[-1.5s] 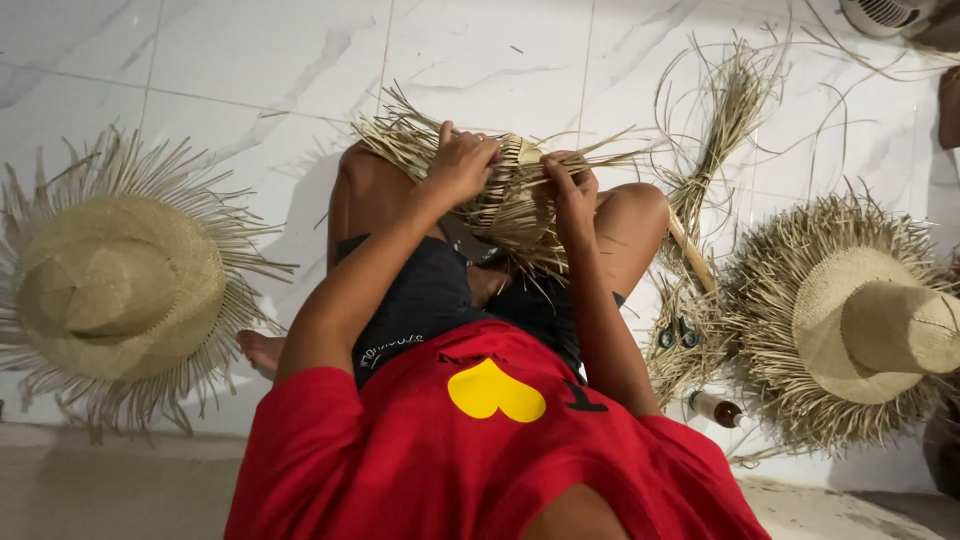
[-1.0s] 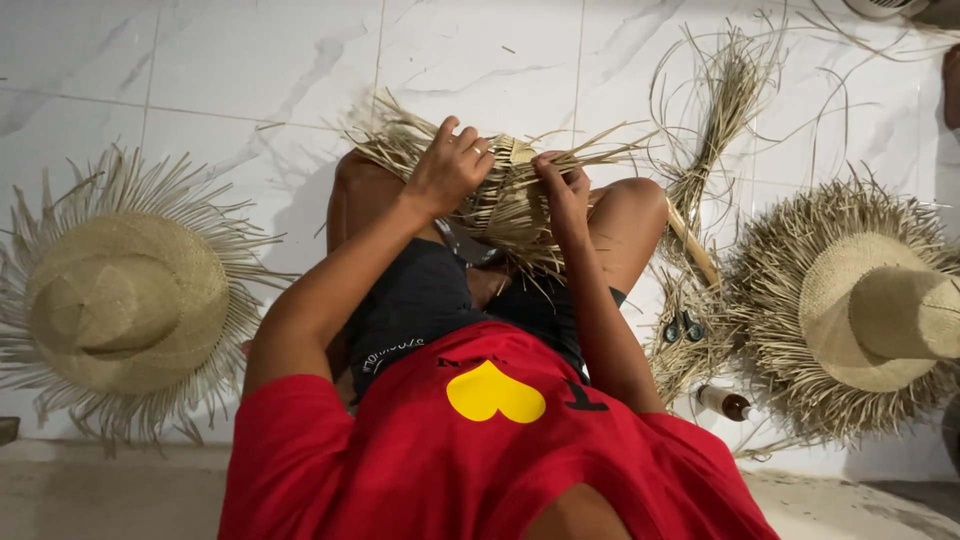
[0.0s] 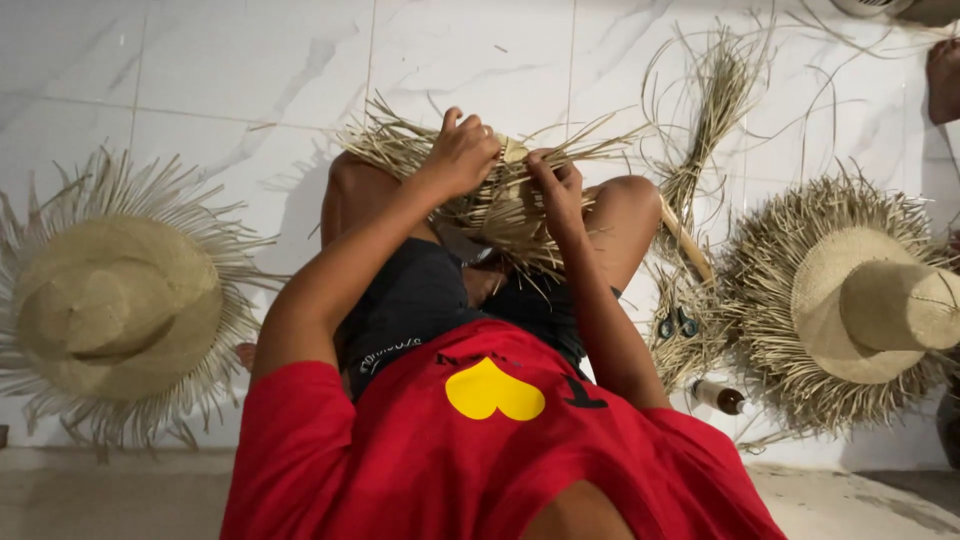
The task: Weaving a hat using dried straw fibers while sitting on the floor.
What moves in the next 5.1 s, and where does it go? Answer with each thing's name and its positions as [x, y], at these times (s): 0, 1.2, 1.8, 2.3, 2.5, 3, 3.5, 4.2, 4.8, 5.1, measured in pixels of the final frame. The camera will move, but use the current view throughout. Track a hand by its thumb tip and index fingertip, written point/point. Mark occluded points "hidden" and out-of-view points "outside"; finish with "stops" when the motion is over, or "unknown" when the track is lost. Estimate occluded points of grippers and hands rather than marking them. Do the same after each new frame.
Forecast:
left hand: [492, 162]/[488, 158] [479, 161]/[478, 151] [480, 150]/[479, 155] [478, 163]/[475, 166] [449, 175]/[452, 176] [474, 180]/[476, 176] [471, 175]/[473, 176] [469, 189]/[471, 186] [472, 181]/[473, 163] [473, 178]/[472, 170]
right hand: [529, 159]/[531, 162] [527, 162]/[526, 163] [529, 165]/[522, 164] [490, 158]/[502, 106] [492, 150]/[512, 101] [527, 175]/[533, 156] [525, 182]/[529, 164] [523, 190]/[523, 173] [521, 191]/[522, 173] [516, 186]/[520, 168]

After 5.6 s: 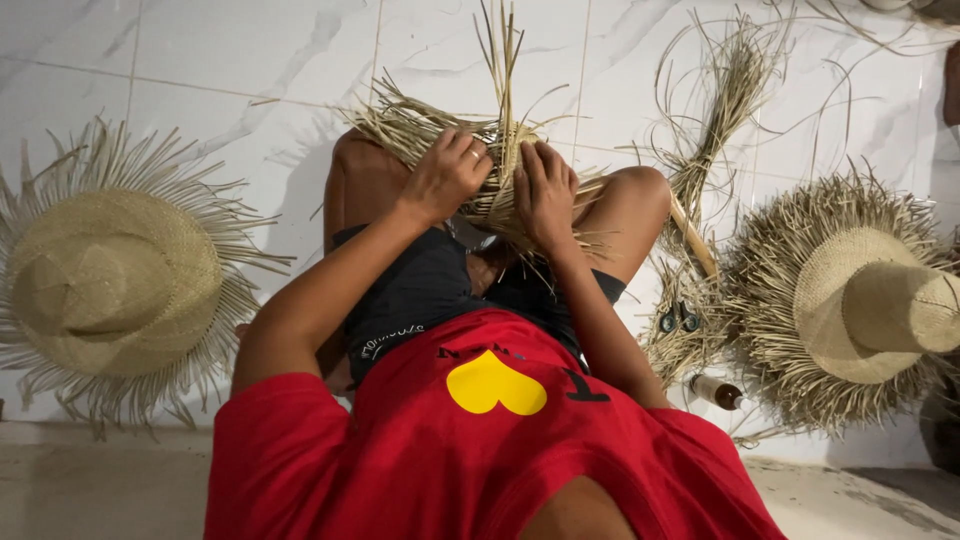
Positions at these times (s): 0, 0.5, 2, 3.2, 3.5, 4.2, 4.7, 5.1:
left hand: [487, 156]/[479, 163] [485, 164]/[480, 174] [467, 161]/[464, 169] [450, 167]/[445, 167] [461, 176]/[454, 178] [487, 189]/[488, 175] [491, 183]/[485, 173] [493, 185]/[499, 181]
right hand: [516, 171]/[522, 144] [518, 173]/[521, 142] [512, 177]/[517, 142] [512, 174]/[519, 138] [512, 173]/[518, 137] [502, 189]/[503, 179] [508, 182]/[520, 179] [513, 185]/[515, 180]

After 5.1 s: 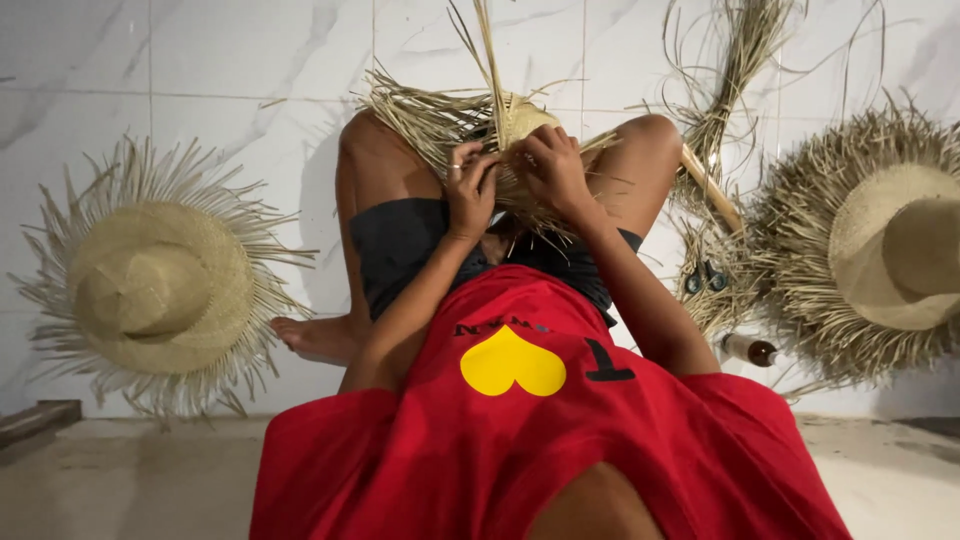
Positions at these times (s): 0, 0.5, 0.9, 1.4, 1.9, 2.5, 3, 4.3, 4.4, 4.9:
left hand: [496, 164]/[501, 159] [508, 164]/[504, 161] [506, 157]/[500, 160] [501, 159]/[494, 141] [506, 161]/[507, 156] [502, 164]/[505, 157] [501, 153]/[490, 126] [502, 147]/[500, 145] [502, 150]/[498, 133] [508, 151]/[506, 146]
right hand: [517, 162]/[518, 156] [517, 163]/[516, 157] [507, 160]/[519, 157] [595, 114]/[582, 161] [546, 150]/[546, 134] [518, 153]/[524, 154] [613, 116]/[630, 118] [513, 148]/[520, 144] [515, 148]/[523, 143] [628, 110]/[628, 110]

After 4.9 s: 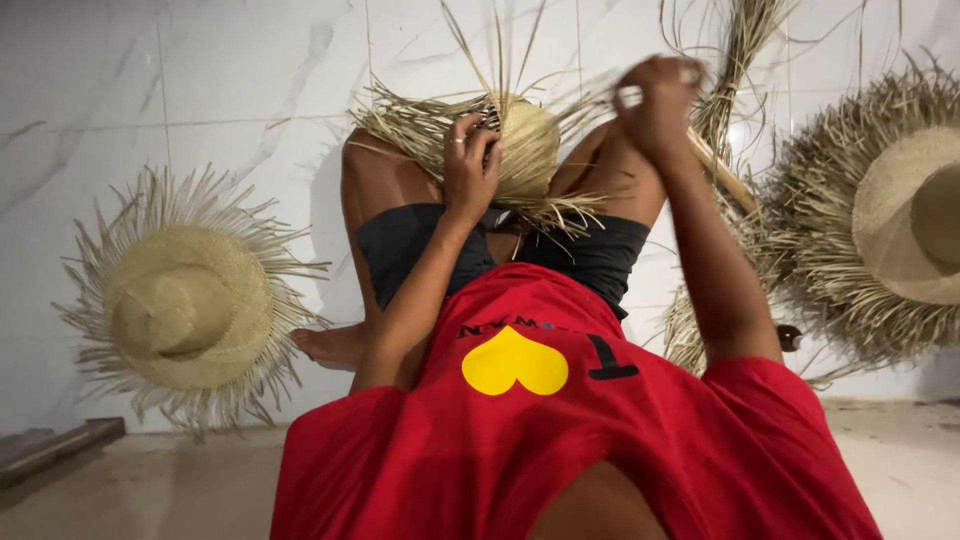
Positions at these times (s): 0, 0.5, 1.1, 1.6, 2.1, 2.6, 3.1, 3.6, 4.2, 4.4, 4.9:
left hand: [499, 146]/[495, 140] [495, 143]/[494, 142] [496, 146]/[494, 144] [490, 143]/[480, 116] [495, 136]/[494, 133] [500, 142]/[494, 135] [491, 136]/[482, 116] [493, 131]/[492, 127] [499, 133]/[496, 131] [494, 132]/[492, 131] [490, 130]/[478, 109]
right hand: [620, 90]/[618, 90] [509, 141]/[511, 136] [504, 133]/[506, 132] [548, 124]/[554, 115] [544, 120]/[546, 112] [500, 128]/[509, 124] [508, 129]/[520, 127] [622, 73]/[615, 73] [504, 117]/[509, 115] [504, 115]/[509, 112] [557, 96]/[573, 94]

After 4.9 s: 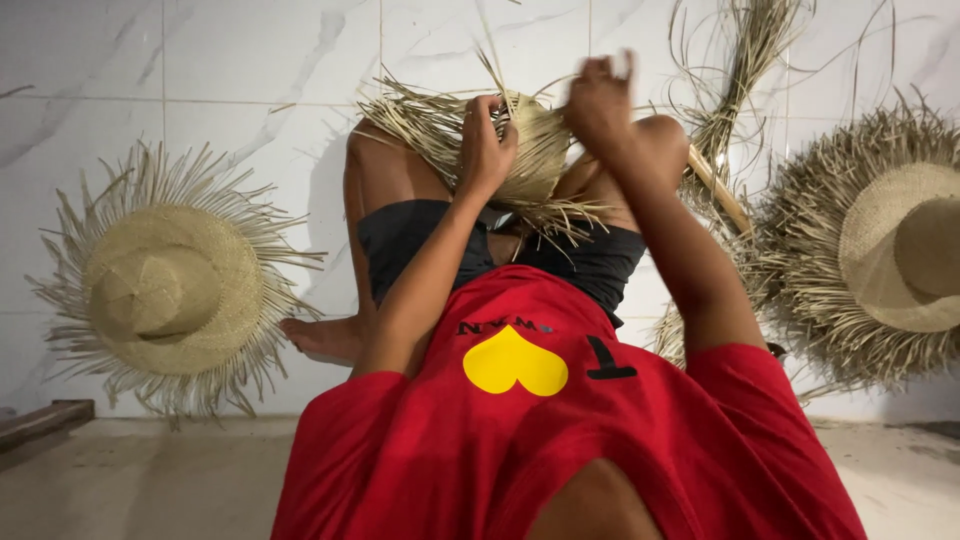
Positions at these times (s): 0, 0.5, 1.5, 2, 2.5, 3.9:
left hand: [509, 125]/[499, 103] [511, 126]/[511, 122] [516, 126]/[514, 122] [516, 128]/[512, 127] [514, 129]/[510, 124] [515, 125]/[518, 118]
right hand: [575, 98]/[591, 98] [582, 88]/[579, 85] [528, 121]/[534, 123] [532, 102]/[530, 103] [543, 119]/[515, 109] [563, 90]/[563, 88]

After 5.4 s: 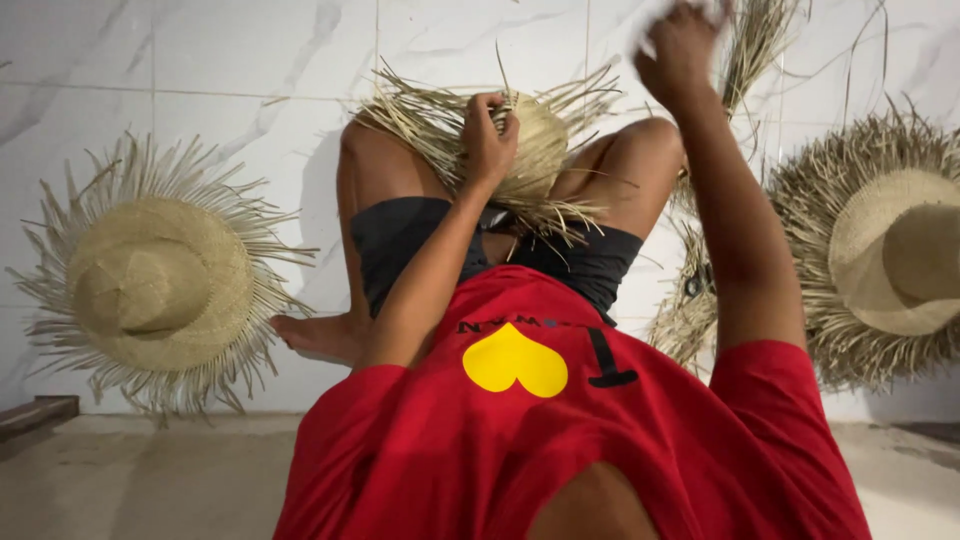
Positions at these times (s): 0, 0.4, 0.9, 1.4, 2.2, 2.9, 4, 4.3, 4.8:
left hand: [510, 113]/[500, 100] [515, 116]/[497, 99] [513, 114]/[498, 96] [507, 105]/[494, 88] [510, 107]/[498, 102] [491, 150]/[490, 145] [472, 158]/[476, 163] [498, 123]/[497, 108] [516, 95]/[503, 84]
right hand: [639, 52]/[648, 47] [506, 92]/[495, 83] [526, 76]/[526, 72] unknown

